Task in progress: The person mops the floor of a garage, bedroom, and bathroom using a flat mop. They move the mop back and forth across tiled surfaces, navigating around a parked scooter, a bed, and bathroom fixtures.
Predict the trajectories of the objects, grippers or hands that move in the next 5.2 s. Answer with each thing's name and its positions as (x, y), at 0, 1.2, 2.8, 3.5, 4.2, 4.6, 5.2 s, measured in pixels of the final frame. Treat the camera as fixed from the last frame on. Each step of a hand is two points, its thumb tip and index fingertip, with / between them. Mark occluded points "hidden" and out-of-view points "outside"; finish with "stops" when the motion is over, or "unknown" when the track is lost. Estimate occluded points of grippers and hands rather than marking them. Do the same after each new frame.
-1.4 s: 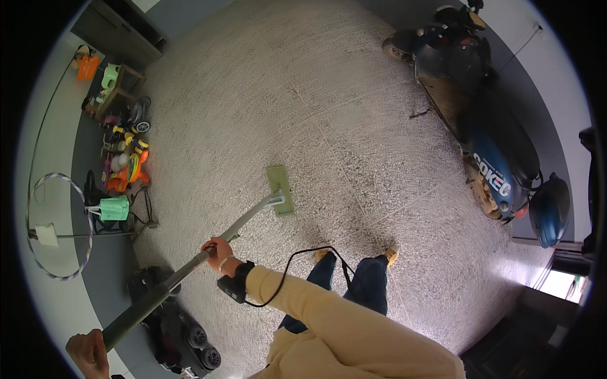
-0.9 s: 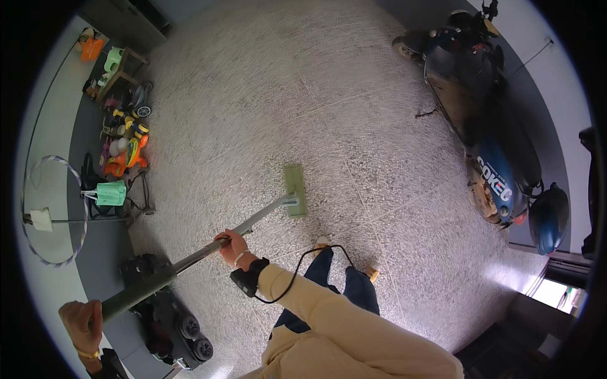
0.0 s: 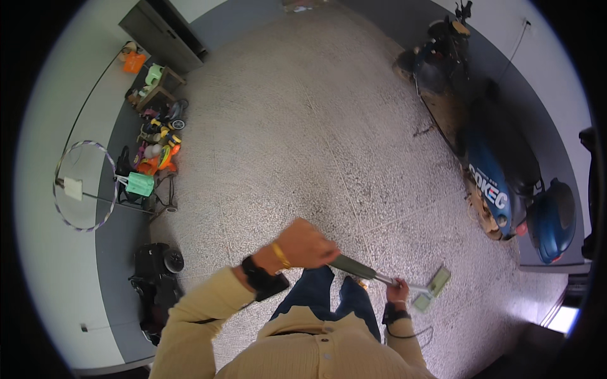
green flat mop with metal handle: (389, 281) (293, 121) (465, 128) (496, 187) (494, 258) (463, 197) (412, 120)
left hand: (336, 252)/(324, 252) (185, 98)/(181, 100) (444, 53)/(447, 50) (498, 104)/(497, 100) (497, 203)/(493, 199) (420, 97)/(415, 96) (341, 23)/(339, 19)
right hand: (404, 279)/(398, 279) (307, 139)/(306, 142) (447, 142)/(447, 143) (474, 199)/(474, 199) (476, 264)/(475, 265) (453, 202)/(451, 200) (390, 117)/(388, 117)

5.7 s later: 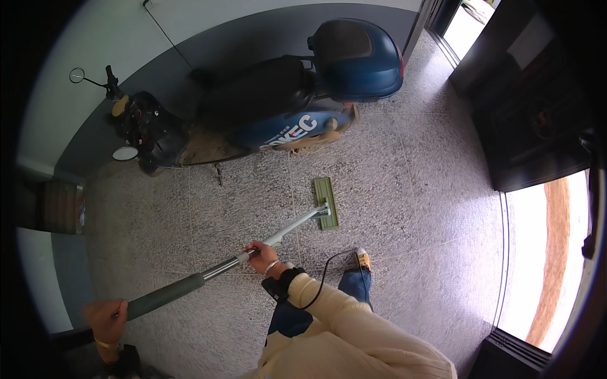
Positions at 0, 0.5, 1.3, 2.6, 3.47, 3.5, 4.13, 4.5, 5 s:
green flat mop with metal handle: (250, 252) (386, 242) (394, 355) (458, 283) (456, 198) (456, 194) (461, 122) (452, 97) (436, 60)
left hand: (122, 303)/(121, 306) (321, 325)/(317, 328) outside outside (489, 285)/(480, 288) (490, 279)/(481, 282) (514, 160)/(508, 166) (497, 124)/(494, 130) (472, 80)/(475, 85)
right hand: (254, 241)/(253, 244) (370, 229)/(369, 232) (366, 351)/(366, 350) (440, 303)/(439, 301) (437, 225)/(437, 223) (437, 221)/(436, 219) (443, 143)/(447, 145) (437, 117)/(440, 118) (430, 73)/(432, 73)

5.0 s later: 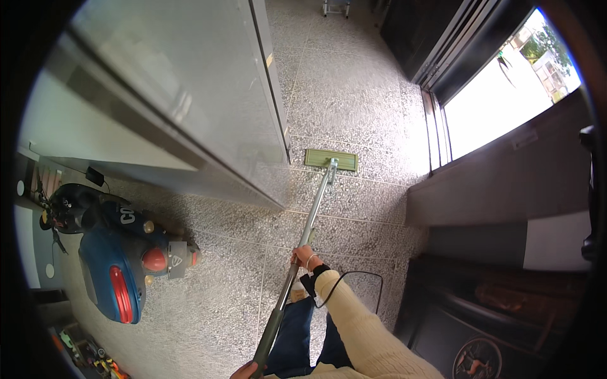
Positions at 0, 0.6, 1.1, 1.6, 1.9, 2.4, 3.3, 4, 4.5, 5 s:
green flat mop with metal handle: (303, 242) (343, 145) (335, 86) (322, 46) (319, 26) (302, 1) outside outside outside outside
left hand: (255, 365)/(264, 368) (351, 253)/(363, 261) (356, 115)/(365, 124) (335, 40)/(340, 45) (332, 8)/(338, 14) outside outside outside outside outside
right hand: (293, 249)/(294, 252) (328, 169)/(331, 170) (325, 116)/(326, 116) (321, 77)/(320, 75) (318, 52)/(318, 52) (295, 22)/(296, 21) outside outside outside outside

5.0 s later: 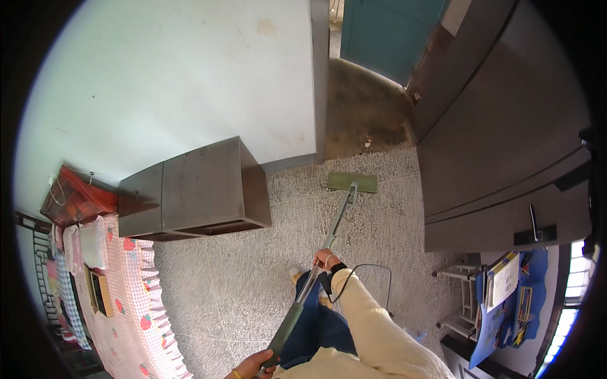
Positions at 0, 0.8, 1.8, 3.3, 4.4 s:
green flat mop with metal handle: (327, 245) (335, 205) (348, 207) hidden outside
left hand: (270, 354)/(276, 360) (286, 333)/(278, 330) (310, 331)/(307, 327) unknown
right hand: (314, 256)/(314, 261) (326, 220)/(326, 225) (348, 191)/(349, 197) outside outside

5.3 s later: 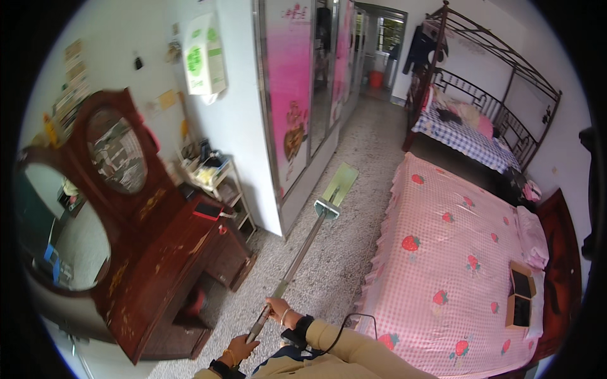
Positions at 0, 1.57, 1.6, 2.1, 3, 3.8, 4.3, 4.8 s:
green flat mop with metal handle: (281, 289) (380, 95) (380, 95) (380, 90) (380, 77) (380, 70) stops
left hand: (259, 343)/(254, 345) (374, 106)/(371, 108) (376, 105)/(372, 107) (378, 95)/(376, 97) (382, 81)/(381, 82) (380, 70)/(378, 71) (380, 67)/(378, 68) (377, 63)/(375, 64)
right hand: (266, 297)/(269, 303) (374, 100)/(375, 101) (375, 99)/(376, 100) (375, 93)/(375, 94) (377, 79)/(377, 80) (377, 72)/(377, 72) stops

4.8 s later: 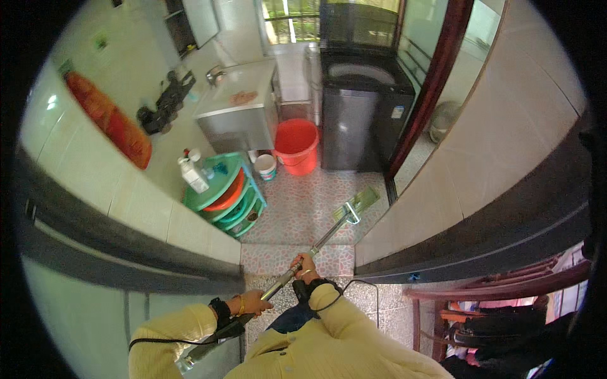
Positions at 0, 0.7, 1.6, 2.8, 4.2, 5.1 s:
green flat mop with metal handle: (309, 255) (338, 178) (394, 133) (445, 131) (496, 157) (482, 154)
left hand: (273, 308)/(264, 307) (295, 194)/(289, 195) (324, 121)/(321, 120) (415, 119)/(409, 119) (487, 153)/(481, 153) (473, 144)/(466, 143)
right hand: (299, 253)/(300, 259) (328, 181)/(328, 184) (386, 134)/(385, 135) (438, 129)/(438, 130) (490, 158)/(490, 159) (475, 154)/(475, 155)

